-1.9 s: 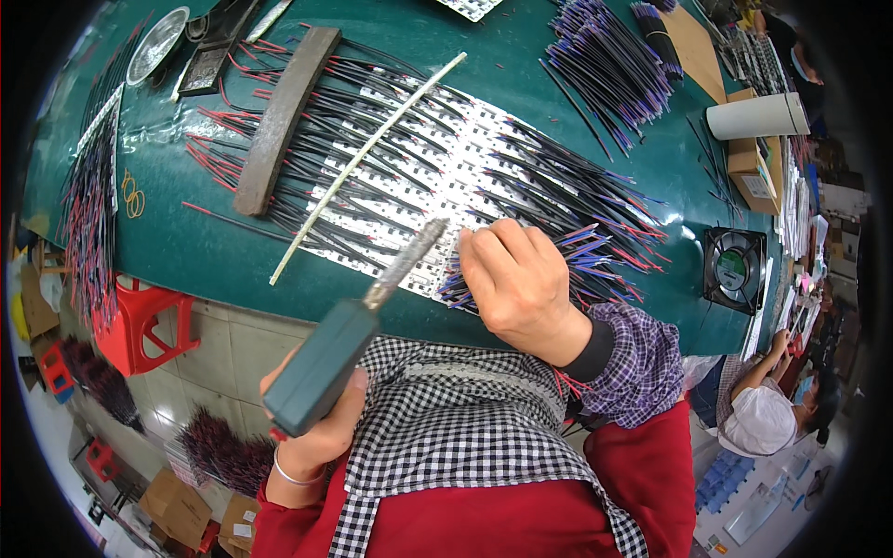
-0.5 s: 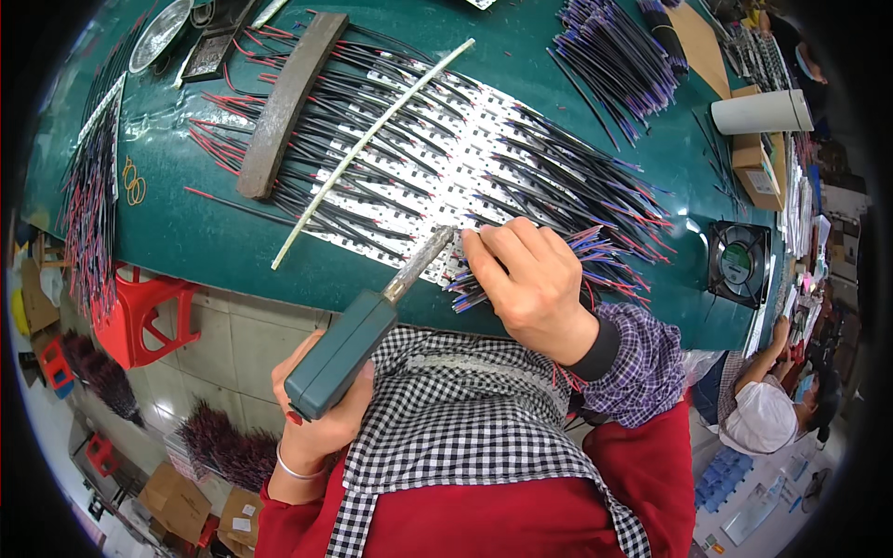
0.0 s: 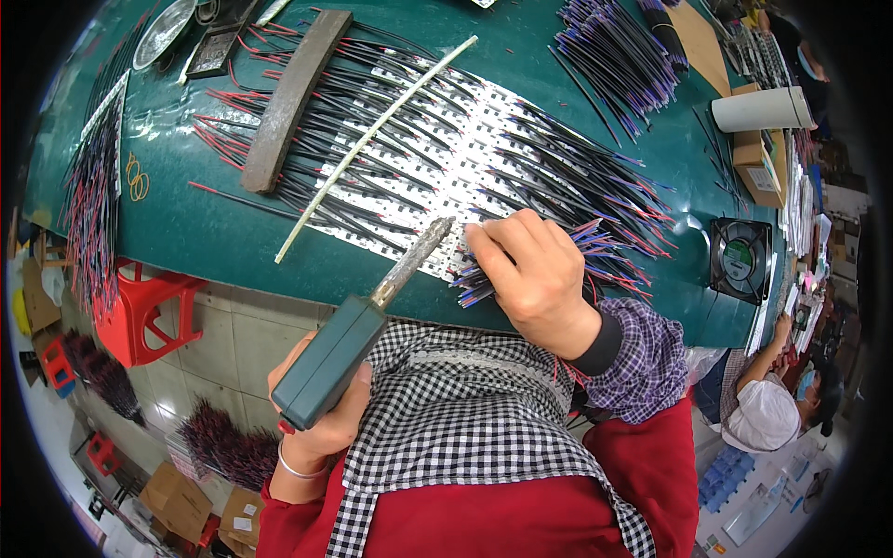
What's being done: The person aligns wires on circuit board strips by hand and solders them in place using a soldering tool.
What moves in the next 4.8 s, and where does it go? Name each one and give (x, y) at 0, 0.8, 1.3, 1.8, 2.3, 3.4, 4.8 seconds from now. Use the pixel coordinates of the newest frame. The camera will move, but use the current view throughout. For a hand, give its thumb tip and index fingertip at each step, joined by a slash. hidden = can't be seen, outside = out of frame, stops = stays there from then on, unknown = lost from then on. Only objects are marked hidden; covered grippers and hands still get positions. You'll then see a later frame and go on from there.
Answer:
dark green soldering gun: (354, 329) (352, 332) (329, 332) (368, 323) (347, 328) (362, 333) (367, 341)
left hand: (361, 372)/(353, 352) (363, 376)/(354, 359) (353, 382)/(330, 336) (368, 368)/(362, 349) (359, 372)/(348, 351) (366, 376)/(358, 357) (364, 383)/(361, 370)
right hand: (486, 259)/(482, 232) (482, 264)/(479, 240) (503, 254)/(486, 209) (488, 265)/(481, 236) (486, 267)/(481, 239) (480, 270)/(473, 244) (476, 278)/(472, 252)

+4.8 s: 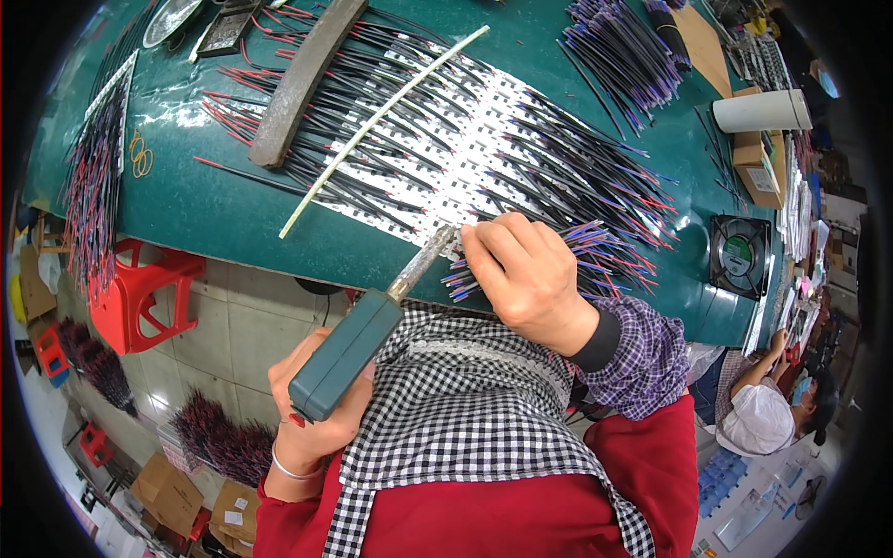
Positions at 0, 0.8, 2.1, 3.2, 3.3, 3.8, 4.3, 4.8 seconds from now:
dark green soldering gun: (368, 325) (367, 322) (328, 319) (360, 336) (361, 336) (347, 340) stops
handful of black wires with purple tips: (562, 259) (565, 260) (569, 258) (558, 272) (558, 273) (555, 272) (554, 273) (549, 275)
left hand: (364, 369)/(360, 354) (363, 366)/(358, 354) (353, 371)/(341, 342) (363, 376)/(354, 355) (363, 377)/(355, 356) (355, 377)/(348, 361) stops
right hand: (481, 263)/(477, 237) (483, 264)/(478, 235) (488, 266)/(480, 235) (479, 273)/(471, 244) (478, 274)/(471, 245) (480, 275)/(474, 247) (477, 275)/(469, 246) (475, 281)/(469, 248)

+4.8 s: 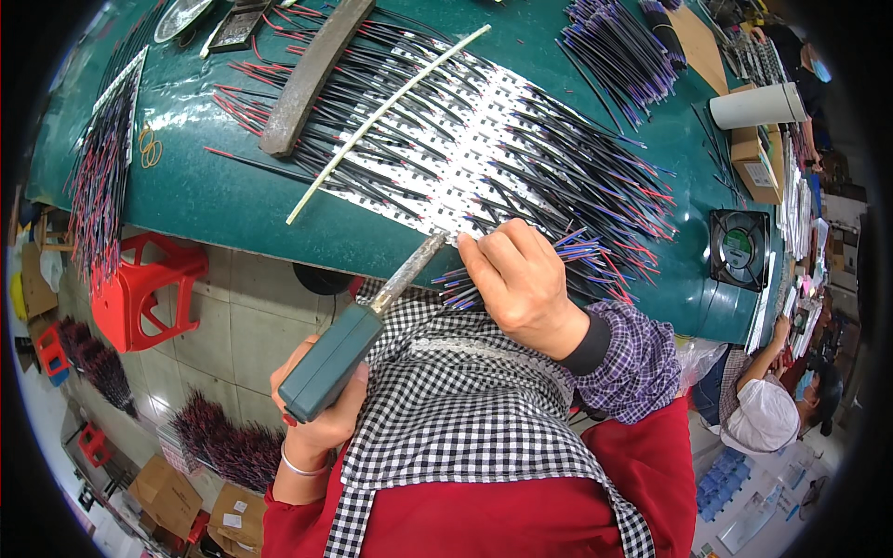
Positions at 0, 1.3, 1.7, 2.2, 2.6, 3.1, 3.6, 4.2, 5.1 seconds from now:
dark green soldering gun: (353, 335) (192, 135) (213, 96) stops
thin white rod: (375, 113) (375, 113) (375, 113) (375, 81) (339, 296) (376, 208) (427, 134) (450, 108) (588, 199)
handful of black wires with purple tips: (551, 268) (544, 272) (607, 56) (596, 55) (603, 52) (601, 62) (599, 79) (554, 169) (582, 45)
left hand: (358, 374)/(351, 356) (198, 175)/(217, 164) (217, 127)/(204, 140) (317, 200)/(314, 185) (307, 383)/(308, 380) (343, 275)/(343, 267) (384, 225)/(378, 216) (441, 201)/(432, 163) (579, 262)/(577, 208)
right hand: (478, 275)/(472, 241) (536, 250)/(522, 207) (598, 69)/(617, 58) (588, 75)/(591, 62) (593, 73)/(598, 56) (587, 67)/(599, 65) (582, 81)/(591, 77) (560, 184)/(547, 150) (534, 82)/(544, 76)

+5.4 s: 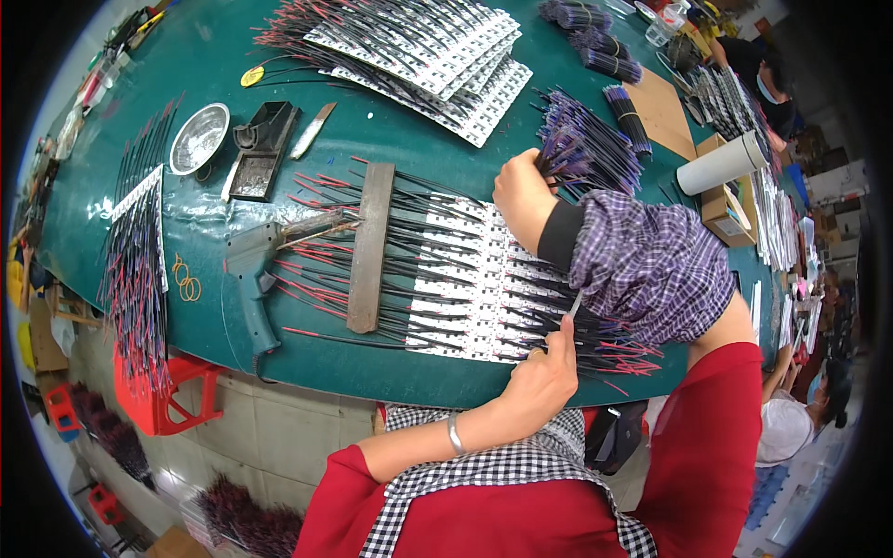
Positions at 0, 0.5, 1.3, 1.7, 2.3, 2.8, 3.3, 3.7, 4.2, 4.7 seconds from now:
dark green soldering gun: (254, 247) (254, 247) (241, 260) (235, 261) (407, 242) (466, 257) stops
thin white rod: (578, 301) (421, 239) stops
handful of black wires with purple tips: (561, 156) (546, 208) (558, 235) stops
left hand: (551, 368)/(562, 317) (393, 345)/(394, 299) (244, 315)/(222, 306) (268, 323)/(249, 281) (441, 298)/(407, 263) (469, 308)/(455, 288) (468, 306)/(458, 288) (464, 309)/(455, 292) (462, 310)/(454, 291) (463, 313)/(457, 302)
right hand: (532, 198)/(538, 193) (543, 203)/(532, 166) (541, 235)/(523, 204) (528, 239)/(522, 223) stops

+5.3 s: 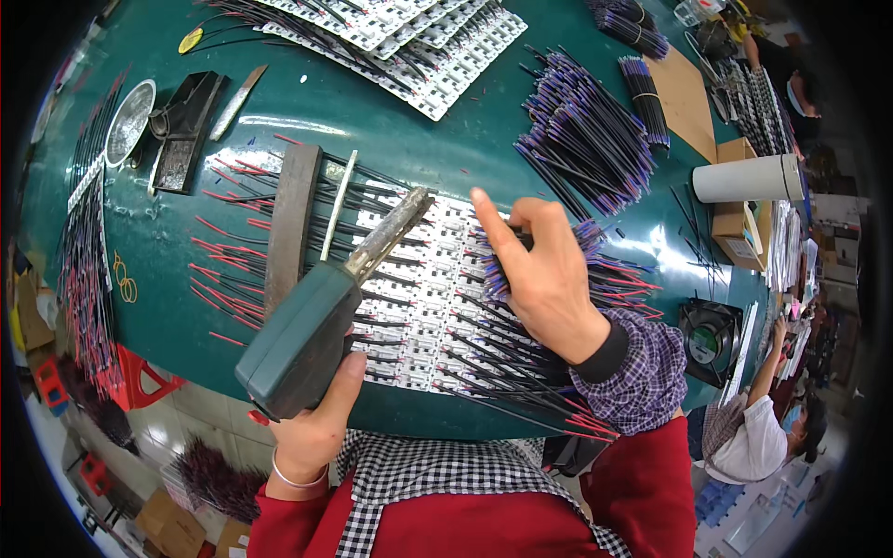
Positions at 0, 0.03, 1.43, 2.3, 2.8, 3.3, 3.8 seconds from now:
dark green soldering gun: (317, 307) (318, 305) (381, 308) (383, 310) (380, 301) (365, 292) (399, 298)
left hand: (350, 362)/(328, 320) (351, 361)/(329, 320) (390, 354)/(379, 334) (388, 357)/(381, 334) (387, 358)/(379, 341) (378, 351)/(366, 337) (390, 353)/(379, 344)
right hand: (506, 247)/(485, 197) (504, 248)/(484, 199) (488, 260)/(482, 232) stops

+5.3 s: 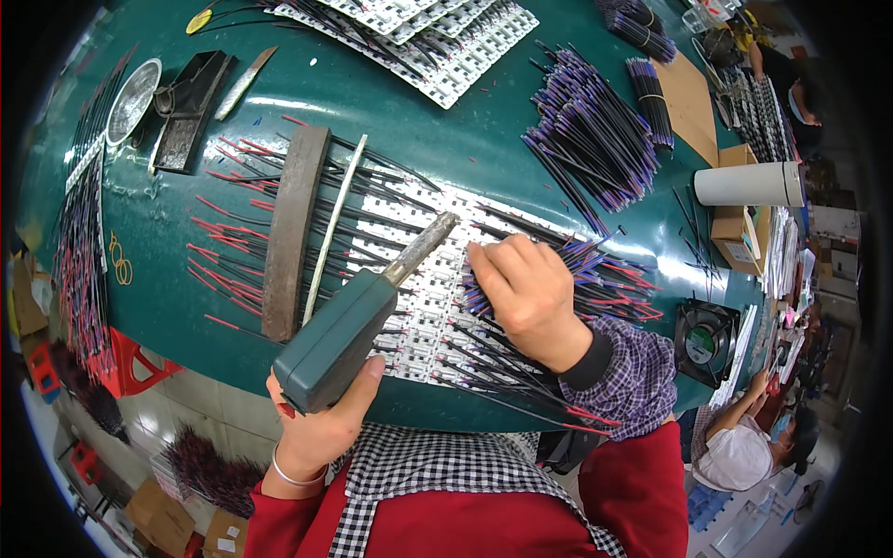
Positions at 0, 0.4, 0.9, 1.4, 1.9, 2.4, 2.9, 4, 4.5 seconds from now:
dark green soldering gun: (357, 310) (360, 314) (384, 320) (374, 325) (378, 323) (375, 328) (373, 324) (354, 330) (307, 321)
handful of black wires with purple tips: (530, 280) (532, 281) (531, 280) (529, 280) (528, 281) (526, 282) (526, 281) (527, 279) (619, 240)
left hand: (380, 366)/(365, 341) (374, 373)/(372, 350) (384, 368)/(379, 349) (379, 371)/(374, 352) (381, 370)/(374, 348) (380, 370)/(375, 348) (378, 369)/(372, 350) (365, 380)/(358, 363) (335, 374)/(315, 330)
right hand: (485, 278)/(479, 251) (492, 279)/(483, 251) (488, 277)/(482, 250) (486, 277)/(481, 251) (487, 275)/(482, 250) (485, 280)/(481, 250) (485, 280)/(482, 251) (484, 279)/(479, 255) (605, 224)/(595, 202)

